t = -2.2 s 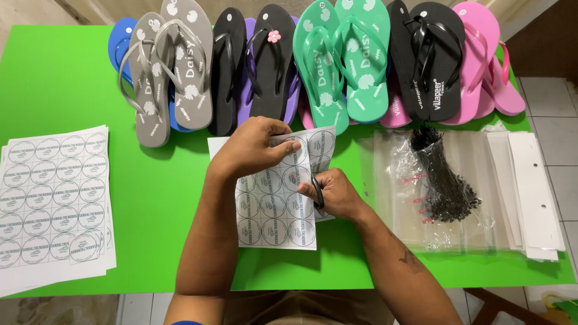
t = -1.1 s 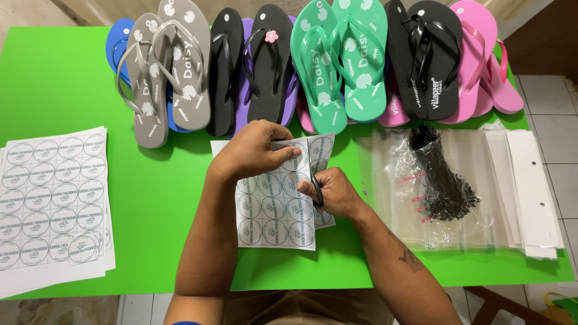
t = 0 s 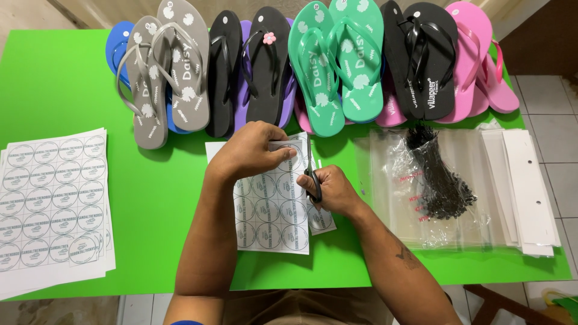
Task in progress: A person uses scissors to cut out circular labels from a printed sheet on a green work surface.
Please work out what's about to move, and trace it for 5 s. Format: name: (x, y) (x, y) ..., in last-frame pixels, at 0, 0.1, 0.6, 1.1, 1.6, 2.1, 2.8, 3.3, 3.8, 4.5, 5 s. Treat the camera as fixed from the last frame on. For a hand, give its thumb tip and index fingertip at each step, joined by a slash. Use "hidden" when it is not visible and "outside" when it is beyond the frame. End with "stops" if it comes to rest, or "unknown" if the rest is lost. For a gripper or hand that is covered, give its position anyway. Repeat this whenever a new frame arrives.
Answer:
black-handled scissors: (312, 175) (314, 172) (328, 162) (333, 159) (334, 157) (355, 153) (354, 153) (327, 150) (354, 153) (335, 158) (337, 157)
printed sheet of circular labels: (264, 196) (263, 197) (246, 213) (124, 200) (107, 205) (100, 214) stops
strip of circular labels: (315, 194) (315, 194) (315, 194) (315, 194) (315, 194) (315, 194) (310, 187) (307, 188) (285, 173) (254, 175) (253, 178)
left hand: (289, 153)/(289, 153) (286, 151)/(286, 151) (279, 146)/(262, 154) (164, 144)/(150, 159) (146, 142)/(128, 155) (296, 178)/(291, 179) (314, 193)/(311, 192) (317, 194)/(312, 192) (306, 177)/(304, 179) (294, 167)/(291, 172) (302, 173)/(297, 175)
right hand: (294, 175)/(316, 201) (299, 171)/(308, 198) (312, 159)/(306, 174) (318, 152)/(310, 169) (322, 156)/(309, 170) (347, 144)/(321, 150) (345, 144)/(326, 134) (309, 163)/(329, 135) (327, 149)/(336, 132) (306, 169)/(322, 145) (309, 167)/(325, 144)

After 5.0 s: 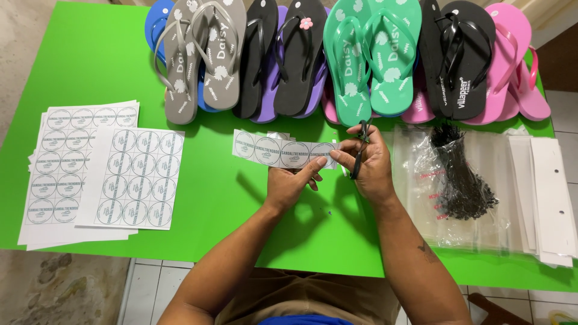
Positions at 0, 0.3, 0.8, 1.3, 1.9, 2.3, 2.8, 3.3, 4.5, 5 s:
black-handled scissors: (361, 146) (361, 146) (358, 148) (362, 148) (369, 145) (367, 146) (343, 159) (323, 181) stops
strip of circular labels: (285, 153) (288, 154) (301, 158) (294, 193) (292, 149) (292, 156) (267, 150) (266, 147) (273, 149) (272, 149)
left hand: (325, 159)/(320, 161) (328, 158)/(323, 163) (317, 161)/(314, 166) (321, 174)/(314, 166) (289, 145)/(303, 156) (327, 155)/(319, 167) (305, 147)/(301, 151) (296, 146)/(285, 133) (309, 147)/(306, 142) (306, 150)/(304, 141)
right hand: (332, 154)/(349, 133) (332, 153)/(350, 133) (331, 159)/(349, 133) (331, 157)/(349, 134) (338, 149)/(354, 131) (336, 153)/(352, 133) (327, 158)/(325, 163) (312, 182)/(317, 197) (312, 177)/(319, 194) (312, 176)/(319, 194)

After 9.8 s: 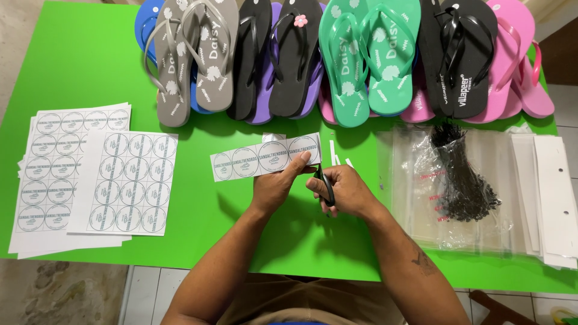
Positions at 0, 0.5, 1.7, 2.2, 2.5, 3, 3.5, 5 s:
black-handled scissors: (322, 177) (322, 177) (320, 177) (320, 176) (321, 174) (333, 163) (345, 159) (320, 182)
strip of circular labels: (266, 157) (267, 156) (270, 160) (271, 160) (272, 160) (273, 160) (275, 159) (280, 148)
right hand: (304, 180)/(316, 197) (304, 180)/(317, 198) (302, 180)/(313, 198) (302, 179)/(314, 197) (302, 180)/(315, 196) (320, 154)/(317, 182) (315, 166)/(332, 151) (304, 185)/(311, 200)

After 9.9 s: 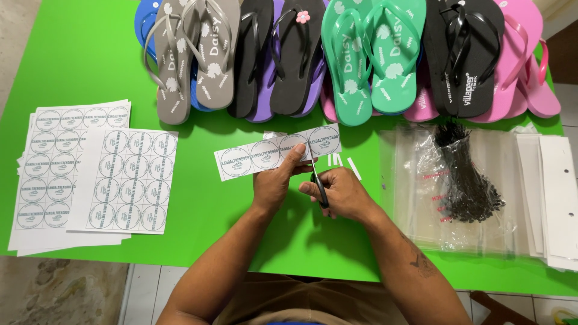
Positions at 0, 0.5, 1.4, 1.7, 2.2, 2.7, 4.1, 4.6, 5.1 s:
black-handled scissors: (316, 176) (317, 176) (320, 174) (319, 174) (318, 173) (319, 175) (327, 168) (336, 163) (363, 151)
strip of circular labels: (277, 153) (278, 152) (284, 154) (282, 154) (281, 154) (278, 159) (225, 133) (256, 148) (289, 136)
single square paper label: hidden hidden (330, 145) (329, 145) (326, 144) (328, 149) (278, 146) hidden hidden
left hand: (306, 145)/(309, 149) (306, 147)/(308, 150) (320, 146)/(311, 145) (319, 150)/(309, 145) (317, 152)/(304, 144) (314, 150)/(301, 140) (265, 144)/(257, 149) (310, 145)/(297, 147) (302, 139)/(292, 159)
right hand: (299, 186)/(314, 204) (299, 185)/(314, 203) (303, 182)/(316, 200) (302, 182)/(316, 200) (300, 183)/(315, 201) (299, 182)/(314, 199) (307, 172)/(317, 188) (302, 178)/(316, 155) (330, 152)/(350, 140)

